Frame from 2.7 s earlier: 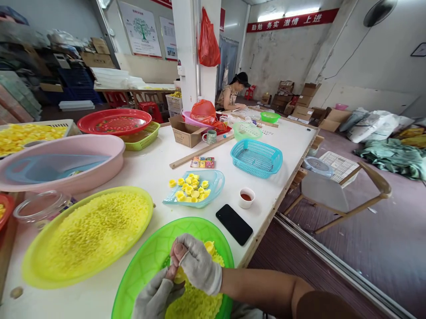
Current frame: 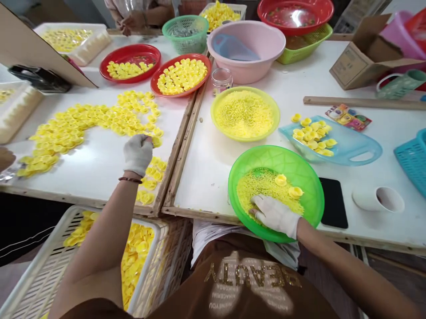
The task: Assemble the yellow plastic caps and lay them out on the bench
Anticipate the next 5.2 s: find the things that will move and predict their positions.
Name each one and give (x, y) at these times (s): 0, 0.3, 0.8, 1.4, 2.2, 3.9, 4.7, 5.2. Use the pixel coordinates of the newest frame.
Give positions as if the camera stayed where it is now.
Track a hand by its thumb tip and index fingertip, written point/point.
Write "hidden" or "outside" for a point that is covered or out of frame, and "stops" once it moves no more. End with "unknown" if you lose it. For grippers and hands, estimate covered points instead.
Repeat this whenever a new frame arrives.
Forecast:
yellow plastic cap: (192, 152) (168, 153) (207, 151) stops
yellow plastic cap: (281, 179) (281, 179) (281, 181) (282, 184) (272, 176) hidden hidden hidden
yellow plastic cap: (296, 191) (296, 191) (296, 191) (296, 191) (296, 191) (296, 191) (277, 161) (282, 186)
right hand: (253, 210)/(253, 208) (259, 189)/(263, 198) (311, 170)/(311, 181) (326, 157)/(307, 168) (289, 175)/(286, 182) (251, 206)/(254, 206) (258, 197)/(268, 206) (318, 156)/(300, 169)

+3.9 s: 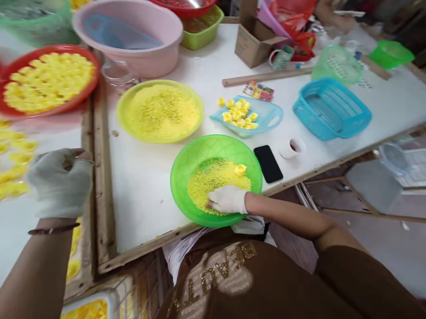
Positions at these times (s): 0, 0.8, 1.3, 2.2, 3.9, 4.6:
bunch of yellow plastic caps: (240, 114) (240, 114) (240, 114) (240, 114) (240, 114) (239, 126)
yellow plastic cap: (240, 169) (208, 155) (221, 177) (216, 174) hidden hidden
left hand: (141, 150)/(144, 160) (214, 156)/(211, 153) (223, 170)/(220, 173) (216, 169)/(212, 175) (186, 172)/(183, 166) (177, 170)/(180, 161)
right hand: (208, 206)/(213, 203) (207, 196)/(219, 199) (234, 139)/(229, 154) (220, 163)/(215, 169) (271, 119)/(273, 119) unknown

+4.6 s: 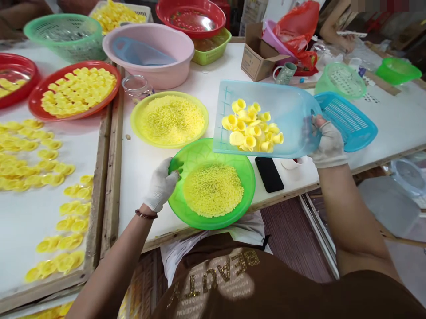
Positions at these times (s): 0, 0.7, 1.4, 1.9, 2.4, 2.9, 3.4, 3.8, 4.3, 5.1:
translucent blue plastic scoop: (251, 123) (254, 120) (277, 119) (275, 127) stops
bunch of yellow plastic caps: (240, 136) (235, 152) (205, 171) stops
yellow plastic cap: hidden hidden hidden hidden (188, 168) (193, 178) (210, 189) (215, 193) stops
left hand: (178, 173)/(181, 166) (202, 159)/(199, 152) (205, 190)/(205, 185) (203, 185)/(204, 182) (194, 171)/(192, 166) (195, 177)/(193, 171) (210, 190)/(210, 189) (215, 194)/(215, 193) stops

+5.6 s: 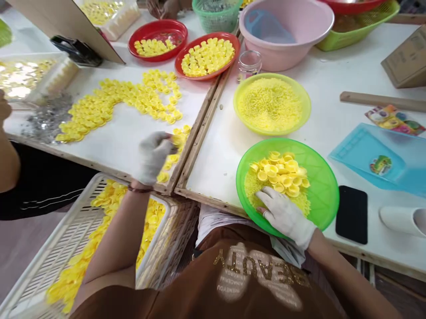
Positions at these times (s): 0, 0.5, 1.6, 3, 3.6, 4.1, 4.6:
yellow plastic cap: (210, 177) (148, 166) (148, 166) (148, 166) hidden hidden hidden
yellow plastic cap: hidden hidden (292, 190) (267, 182) (196, 142) (131, 166) (141, 165)
right hand: (261, 205)/(256, 197) (257, 202)/(257, 195) (339, 158)/(313, 171) (266, 185)/(271, 182) (263, 204)/(259, 198) (258, 201)/(255, 192) (269, 186)/(274, 195)

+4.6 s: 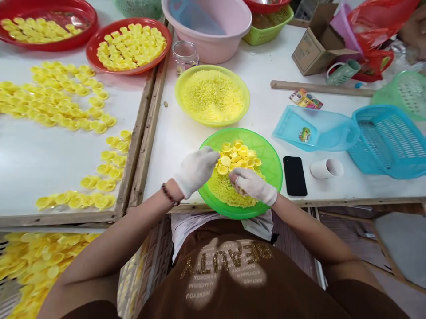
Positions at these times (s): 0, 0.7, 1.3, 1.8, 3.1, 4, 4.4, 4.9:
left hand: (213, 161)/(215, 164) (242, 171)/(237, 175) (235, 168)/(230, 172) (236, 170)/(231, 176) (99, 148)/(97, 148) (244, 171)/(238, 175) (242, 170)/(237, 172) (240, 168)/(232, 172)
right hand: (228, 176)/(234, 184) (269, 138)/(256, 154) (255, 155)/(249, 167) (247, 167)/(241, 162) (238, 161)/(237, 167) (278, 138)/(262, 155) (274, 144)/(263, 160) (248, 167)/(243, 171)

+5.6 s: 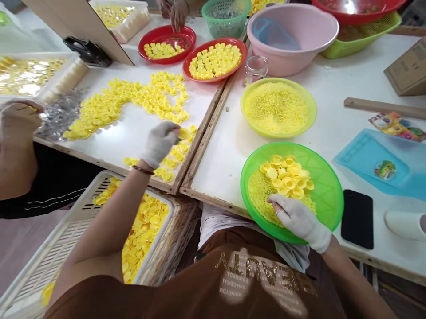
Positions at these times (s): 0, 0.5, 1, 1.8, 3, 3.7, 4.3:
yellow plastic cap: hidden hidden hidden (289, 190) (294, 187) (160, 138) hidden
left hand: (181, 133)/(181, 131) (159, 146)/(158, 148) (271, 170)/(274, 172) (282, 188)/(285, 186) (290, 185)/(289, 186) (162, 136)/(160, 137) (262, 157)/(262, 160)
right hand: (275, 205)/(267, 203) (264, 207)/(263, 201) (299, 177)/(296, 182) (348, 163)/(320, 175) (304, 181)/(298, 189) (264, 206)/(264, 207) (305, 174)/(306, 183)

